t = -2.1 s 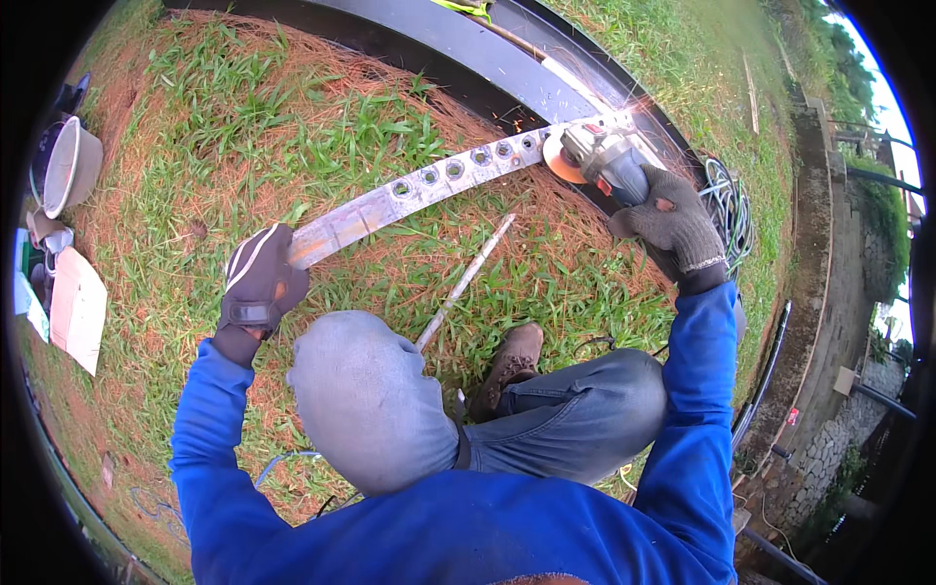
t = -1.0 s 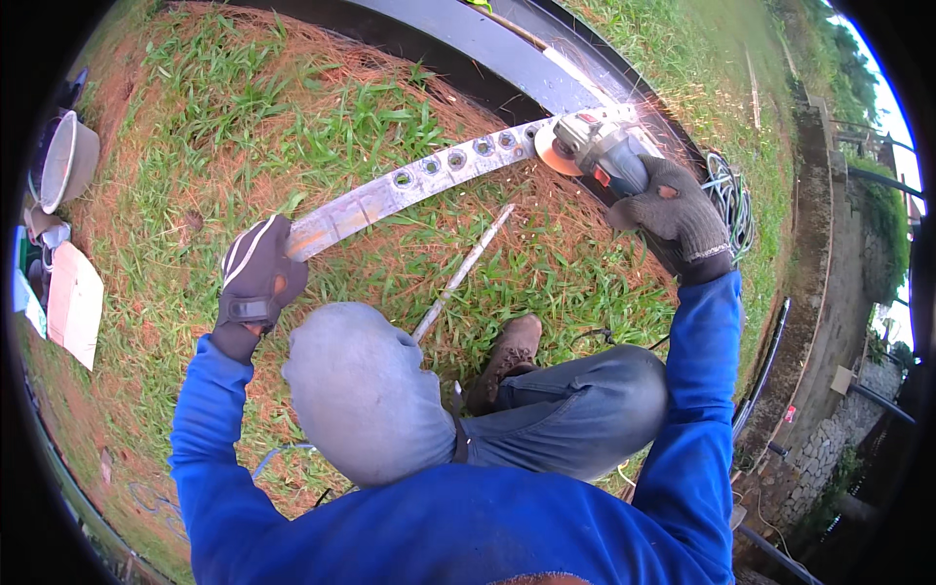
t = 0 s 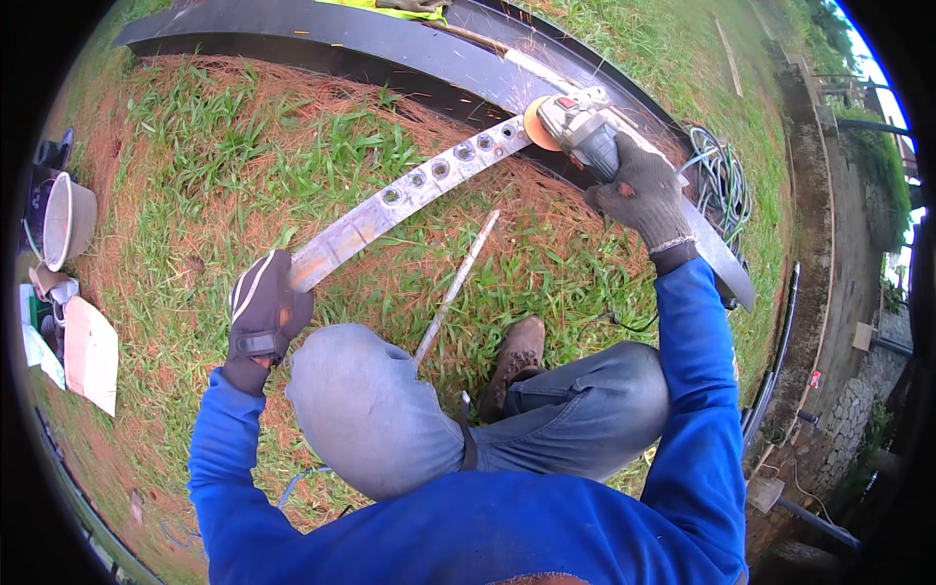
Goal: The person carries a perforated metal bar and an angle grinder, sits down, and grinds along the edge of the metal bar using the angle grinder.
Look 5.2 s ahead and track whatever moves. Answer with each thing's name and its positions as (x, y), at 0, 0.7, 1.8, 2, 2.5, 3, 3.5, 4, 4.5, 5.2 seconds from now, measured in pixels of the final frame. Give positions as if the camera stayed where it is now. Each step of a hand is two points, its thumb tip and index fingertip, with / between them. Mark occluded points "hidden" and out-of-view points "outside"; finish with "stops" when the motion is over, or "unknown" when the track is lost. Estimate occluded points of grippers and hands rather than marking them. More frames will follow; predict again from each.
perforated metal bar: (436, 175) (461, 147) (466, 138) (462, 139) (464, 138) (466, 136) (466, 138) (464, 130) (460, 136) (454, 141)
angle grinder with orange disc: (585, 137) (598, 132) (591, 128) (583, 126) (579, 122) (578, 120) (576, 127) stops
left hand: (298, 288)/(287, 271) (303, 257)/(294, 240) (314, 239)/(304, 222) (313, 240)/(305, 220) (315, 239)/(305, 224) (319, 237)/(306, 224) (322, 237)/(310, 224) (326, 231)/(315, 217) (332, 234)/(322, 220) (332, 239)/(321, 225)
right hand: (593, 193)/(619, 158) (609, 177)/(623, 145) (593, 173)/(618, 139) (589, 169)/(606, 135) (585, 169)/(606, 136) (584, 170)/(604, 133) (583, 175)/(603, 145) (571, 195)/(595, 166) (573, 195)/(596, 164) (579, 195)/(596, 161)

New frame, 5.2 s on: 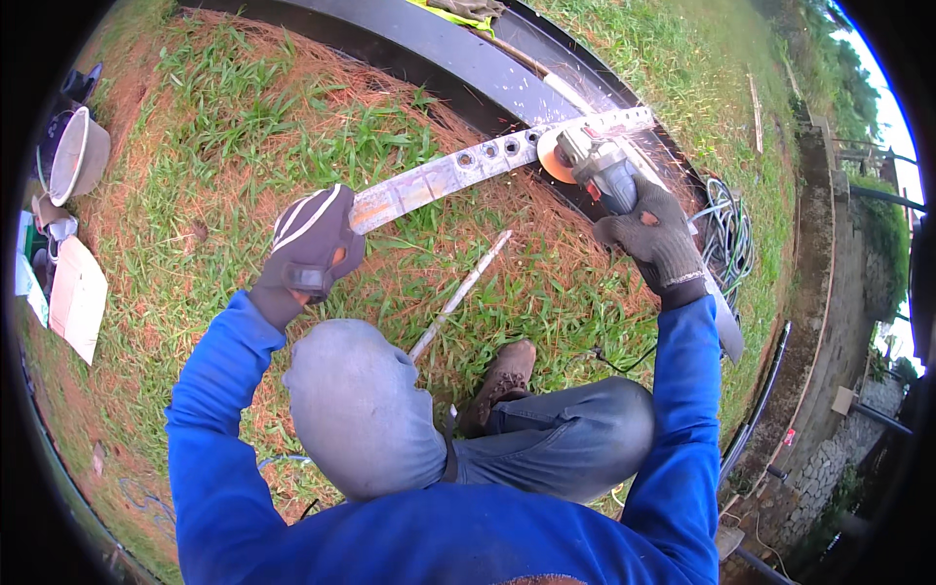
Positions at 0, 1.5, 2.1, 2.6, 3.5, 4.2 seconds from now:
right hand: (600, 231)/(620, 200) (600, 215)/(630, 186) (598, 210)/(629, 182) (589, 208)/(623, 177) (600, 209)/(618, 184) (595, 211)/(621, 187)

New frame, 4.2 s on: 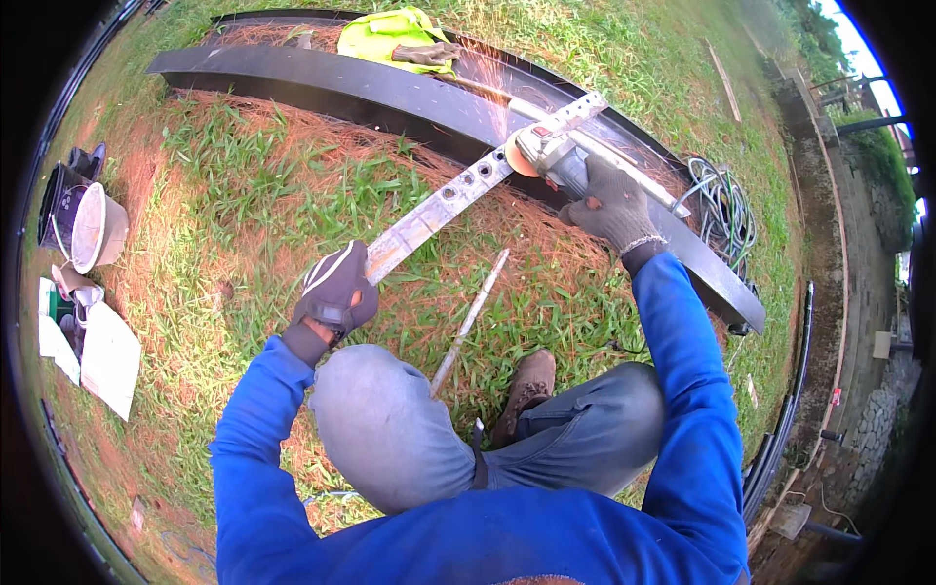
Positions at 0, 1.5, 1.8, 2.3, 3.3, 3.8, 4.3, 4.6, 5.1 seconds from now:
angle grinder with orange disc: (563, 162) (557, 176) (557, 176) (551, 178) (542, 175) (549, 188) (549, 184) (555, 186) (554, 171)
left hand: (363, 279)/(358, 264) (370, 285)/(364, 265) (371, 284)/(366, 263) (370, 283)/(365, 265) (379, 289)/(368, 271) (378, 284)/(370, 261) stops
right hand: (574, 208)/(594, 181) (572, 229)/(587, 196) (571, 230)/(588, 197) (566, 230)/(577, 199) (559, 225)/(574, 191) (562, 238)/(576, 203) (569, 232)/(579, 199) (572, 236)/(582, 205) (569, 226)/(587, 194)

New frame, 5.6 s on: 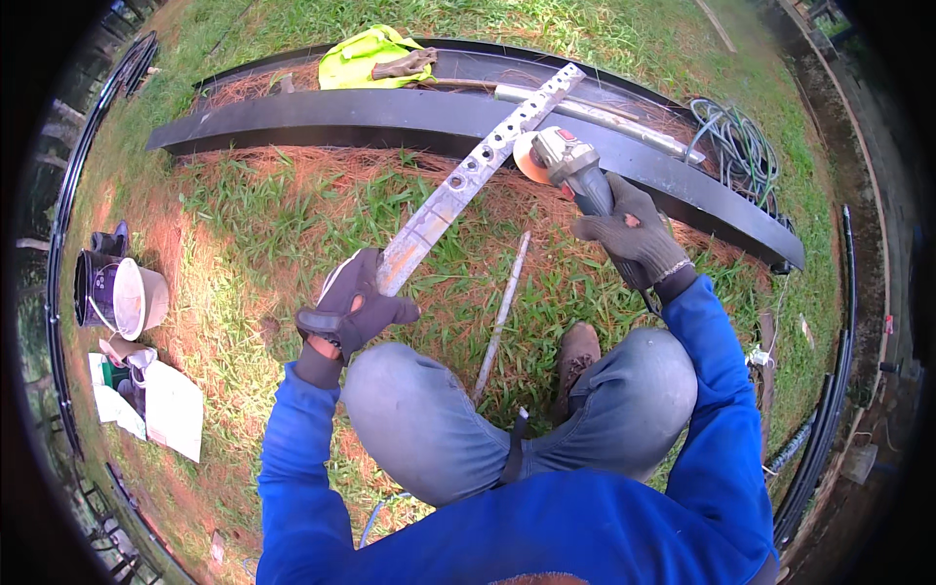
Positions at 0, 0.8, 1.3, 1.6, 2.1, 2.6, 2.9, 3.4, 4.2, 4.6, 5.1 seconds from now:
angle grinder with orange disc: (579, 175) (554, 176) (551, 170) (549, 169) (554, 165) (554, 171) (548, 169) (543, 186) (548, 182) (544, 166) (531, 201)
left hand: (413, 310)/(381, 277) (431, 297)/(404, 276) (435, 296)/(411, 277) (439, 297)/(415, 278) (439, 295)/(413, 279) (440, 301)/(415, 272) (438, 298)/(414, 282) (438, 295)/(413, 273) (441, 294)/(415, 273) (443, 299)/(417, 274) (439, 295)/(416, 282)
right hand: (577, 230)/(593, 195) (557, 236)/(574, 189) (555, 225)/(565, 178) (554, 227)/(563, 179) (561, 221)/(567, 178) (564, 226)/(564, 183) (568, 224)/(566, 172) (551, 238)/(558, 194) (555, 233)/(555, 187) (559, 224)/(565, 170) (549, 259)/(545, 206)

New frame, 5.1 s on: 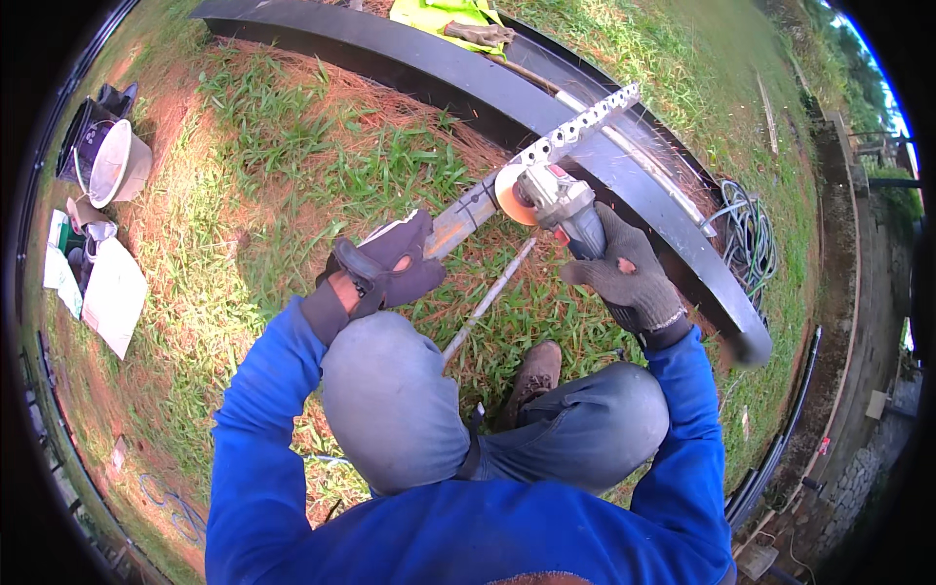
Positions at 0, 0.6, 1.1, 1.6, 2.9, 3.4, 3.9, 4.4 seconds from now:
perforated metal bar: (525, 162) (523, 161) (524, 159) (528, 157) (550, 151) (545, 153) (447, 160) (401, 212)
angle grinder with orange disc: (566, 209) (571, 202) (570, 199) (568, 210) (568, 199) (561, 212) (679, 225) (631, 204)
left hand: (440, 268)/(419, 245) (438, 279)/(420, 232) (444, 269)/(422, 239) (439, 264)/(422, 237) (444, 267)/(425, 236) (437, 269)/(418, 236) (261, 239)/(264, 210) (260, 325)/(255, 307)
right hand: (563, 272)/(575, 219) (567, 271)/(585, 208) (569, 264)/(584, 217) (574, 267)/(574, 220) (561, 257)/(576, 214) (557, 265)/(566, 227) (653, 266)/(676, 250) (619, 249)/(645, 218)

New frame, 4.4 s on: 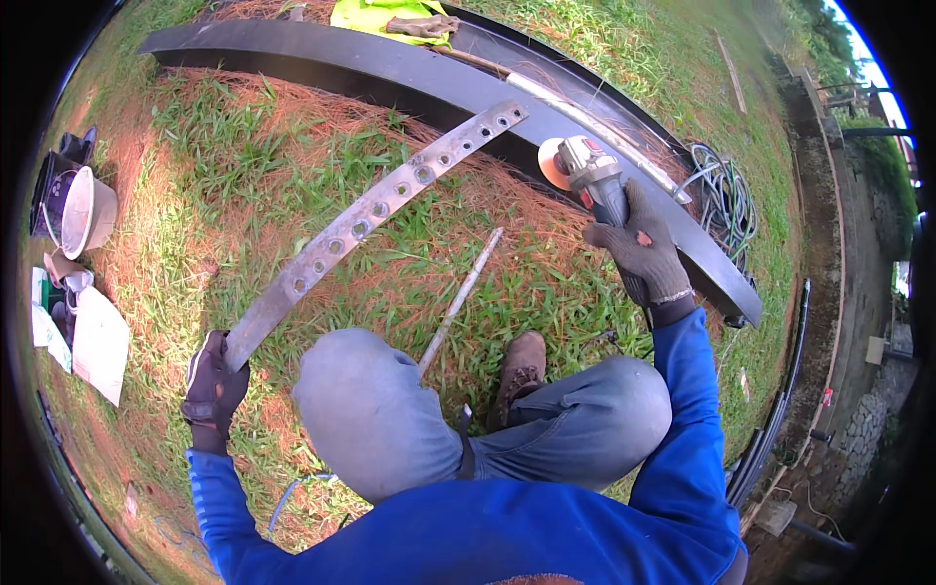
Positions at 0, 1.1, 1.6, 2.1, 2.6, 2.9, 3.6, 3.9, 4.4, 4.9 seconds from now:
perforated metal bar: (361, 221) (358, 242) (363, 241) (365, 236) (367, 239) (368, 239) (346, 236) (375, 255) (389, 261) (391, 258)
angle grinder with orange disc: (597, 183) (546, 121) (564, 125) (558, 130) (554, 125) (557, 127) (588, 125) (568, 125) (554, 123) (565, 119)
left hand: (237, 354)/(230, 338) (245, 376)/(238, 357) (242, 378)/(237, 365) (245, 378)/(240, 365) (249, 378)/(244, 367) (250, 380)/(245, 368) (199, 381)/(198, 361) (237, 408)/(237, 389) (252, 410)/(246, 385) (246, 400)/(242, 379)
right hand: (589, 231)/(612, 195) (546, 166)/(557, 131) (571, 171)/(572, 134) (561, 175)/(571, 140) (558, 171)/(571, 137) (565, 172)/(571, 139) (605, 175)/(597, 127) (589, 172)/(573, 110) (590, 166)/(573, 115) (599, 165)/(577, 115)

